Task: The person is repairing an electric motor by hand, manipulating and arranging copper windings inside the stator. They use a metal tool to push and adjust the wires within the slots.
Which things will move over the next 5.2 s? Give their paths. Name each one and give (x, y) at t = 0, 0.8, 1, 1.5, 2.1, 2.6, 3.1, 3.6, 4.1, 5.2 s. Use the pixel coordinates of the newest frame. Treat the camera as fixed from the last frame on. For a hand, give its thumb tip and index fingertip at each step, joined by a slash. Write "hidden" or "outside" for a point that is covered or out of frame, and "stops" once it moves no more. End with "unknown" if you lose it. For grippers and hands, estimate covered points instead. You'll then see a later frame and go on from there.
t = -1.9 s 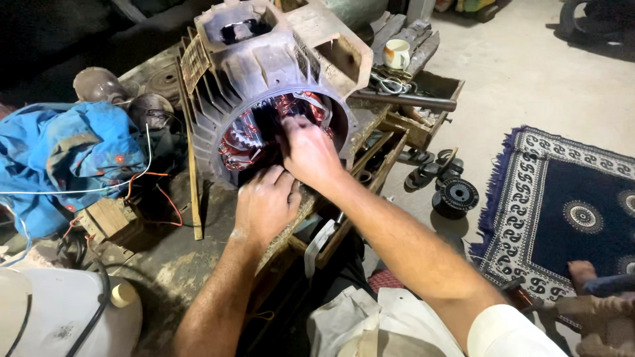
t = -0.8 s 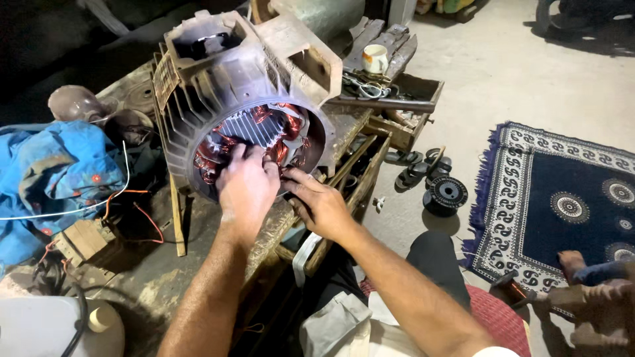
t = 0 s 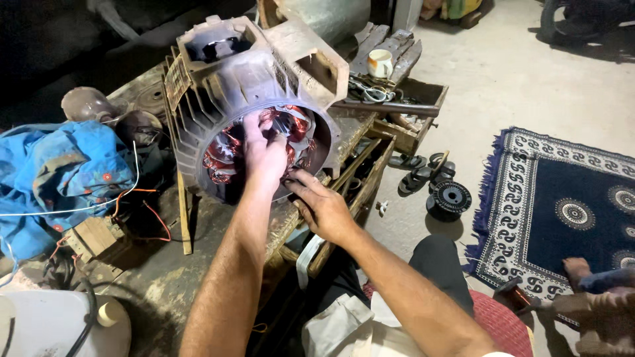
left hand: (280, 134)/(262, 110) (283, 128)/(266, 114) (287, 119)/(282, 117) (291, 124)/(287, 123) (279, 124)/(269, 119) (286, 125)/(267, 119) (279, 124)/(266, 112) (289, 129)/(274, 115) (280, 128)/(271, 117) (303, 130)/(281, 113)
right hand: (303, 206)/(289, 183) (300, 204)/(290, 185) (304, 203)/(295, 185) (300, 202)/(292, 182) (315, 179)/(324, 152) (302, 165)/(307, 153) (322, 137)/(335, 112) (327, 127)/(333, 104) (331, 117)/(334, 99) (334, 120)/(338, 101)

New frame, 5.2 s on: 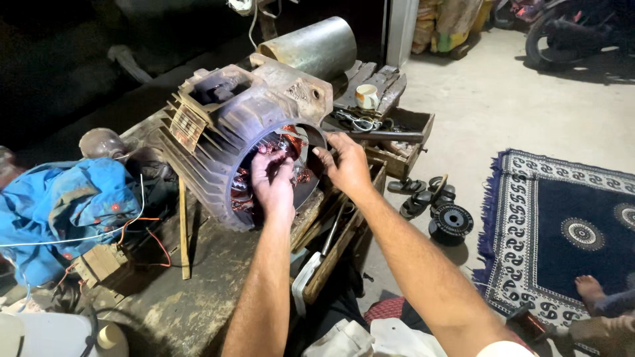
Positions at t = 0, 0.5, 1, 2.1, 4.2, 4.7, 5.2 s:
finned grey electric motor stator: (246, 141) (251, 134) (254, 143) (245, 140) (291, 163) (241, 147) (249, 153)
left hand: (290, 160)/(270, 145) (314, 164)/(285, 134) (270, 86)/(260, 83) (280, 174)/(276, 170) unknown
right hand: (316, 150)/(320, 133) (322, 147)/(325, 130) (319, 151)/(322, 134) (315, 156)/(320, 133) (301, 170)/(313, 135) (310, 167)/(322, 136) (309, 169)/(323, 135)

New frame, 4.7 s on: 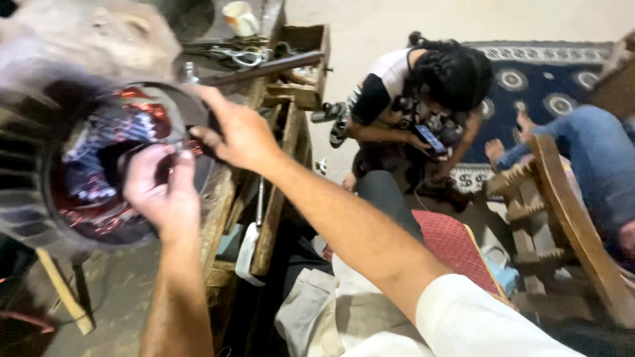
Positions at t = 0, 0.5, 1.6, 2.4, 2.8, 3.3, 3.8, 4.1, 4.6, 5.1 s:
finned grey electric motor stator: (79, 134) (100, 139) (139, 132) (64, 128) (63, 118) stops
thin copper lead wire: hidden hidden hidden hidden hidden (194, 199) (198, 180) (215, 177) (198, 129) (208, 147)
left hand: (185, 154)/(167, 150) (199, 162)/(182, 168) (228, 185)/(208, 195) (297, 256)/(272, 255) (167, 194)/(150, 179) (166, 138)/(150, 124) (157, 114)/(150, 110) (172, 124)/(175, 116) (186, 131)/(187, 124) (221, 160)/(223, 165)
right hand: (196, 133)/(193, 87) (196, 135)/(195, 86) (197, 138)/(194, 87) (195, 138)/(186, 85) (218, 144)/(217, 109) (201, 208)/(194, 189) (209, 213)/(205, 198) (241, 202)/(240, 192) (204, 129)/(202, 125) (170, 128)/(167, 119)

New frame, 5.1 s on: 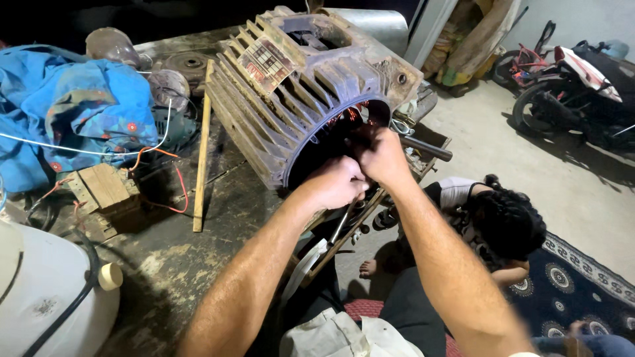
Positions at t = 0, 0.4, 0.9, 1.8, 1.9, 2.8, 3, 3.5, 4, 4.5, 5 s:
thin copper lead wire: (363, 174) (362, 159) (370, 141) (361, 147) (360, 154) (354, 142) (352, 139) (342, 141) (341, 147) (344, 162) (352, 150)
left hand: (366, 188)/(362, 191) (350, 156)/(352, 145) (354, 149)/(352, 145) (347, 144)/(357, 139) (350, 148)/(358, 140) (349, 152)/(351, 144) (345, 148)/(347, 146) (333, 136)/(347, 143) (327, 133)/(345, 149) (327, 137)/(332, 138) (325, 133)/(333, 140)
right hand: (351, 146)/(351, 139) (371, 173)/(371, 174) (382, 147)/(381, 151) (364, 168)/(359, 154) (365, 171)/(364, 163) (358, 137)/(364, 133) (356, 136)/(364, 129) (347, 147)/(355, 132) (345, 155)/(354, 134) (353, 175)/(363, 161) (366, 153)/(368, 151)

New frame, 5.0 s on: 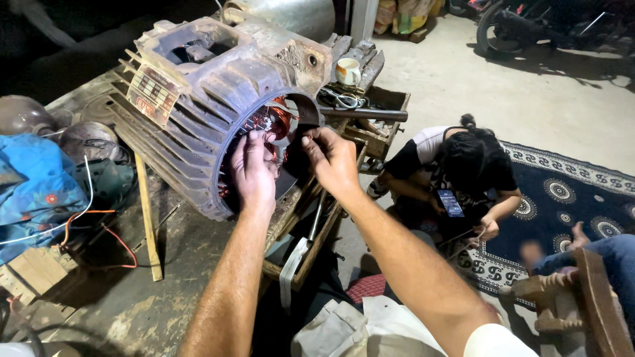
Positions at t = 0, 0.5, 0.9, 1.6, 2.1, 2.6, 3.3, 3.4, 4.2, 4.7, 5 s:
thin copper lead wire: (290, 142) (287, 160) (277, 149) (283, 149) (275, 159) (270, 159) (284, 165) (287, 156) (280, 164) stops
left hand: (255, 133)/(267, 137) (263, 135)/(269, 133) (261, 137)/(271, 139) (261, 143)/(257, 130) (261, 160)/(258, 132) (260, 147)/(255, 131) (260, 154)/(241, 132) (264, 155)/(241, 132) (261, 152)/(243, 138) stops
right hand: (305, 140)/(307, 137) (302, 166)/(310, 159) (281, 162)/(292, 155) (304, 155)/(297, 156) (277, 172)/(270, 164) (276, 183)/(271, 163) (300, 178)/(308, 158) (301, 168)/(310, 149) (290, 170)/(308, 159) stops

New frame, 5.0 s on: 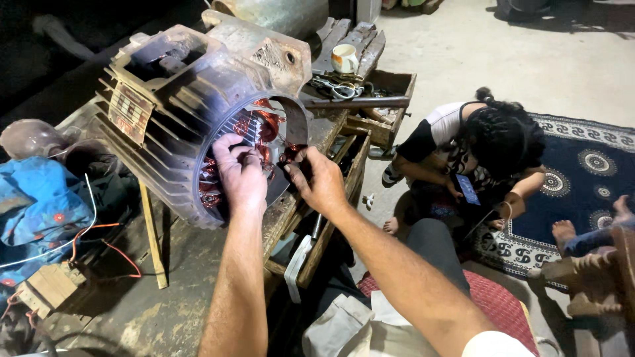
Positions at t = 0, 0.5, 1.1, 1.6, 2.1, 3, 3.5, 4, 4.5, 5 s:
thin copper lead wire: (278, 159) (279, 157) (271, 167) (275, 182) (301, 180) (302, 215) (292, 186) (319, 219) (321, 227) (316, 221)
left hand: (254, 151)/(239, 134) (263, 148)/(246, 134) (265, 150)/(247, 133) (265, 148)/(256, 132) (270, 145)/(269, 142) (314, 251)/(318, 243) (282, 226)/(285, 214) (292, 179)/(299, 175) (329, 247)/(334, 241) (328, 248)/(330, 239)
right hand: (290, 169)/(302, 158) (289, 169)/(290, 156) (278, 179)/(278, 175) (278, 215)/(284, 200) (299, 332)/(305, 306) (279, 165)/(279, 156) (316, 211)/(306, 204) (363, 270)/(354, 267) (286, 181)/(286, 161) (293, 175)/(296, 173)

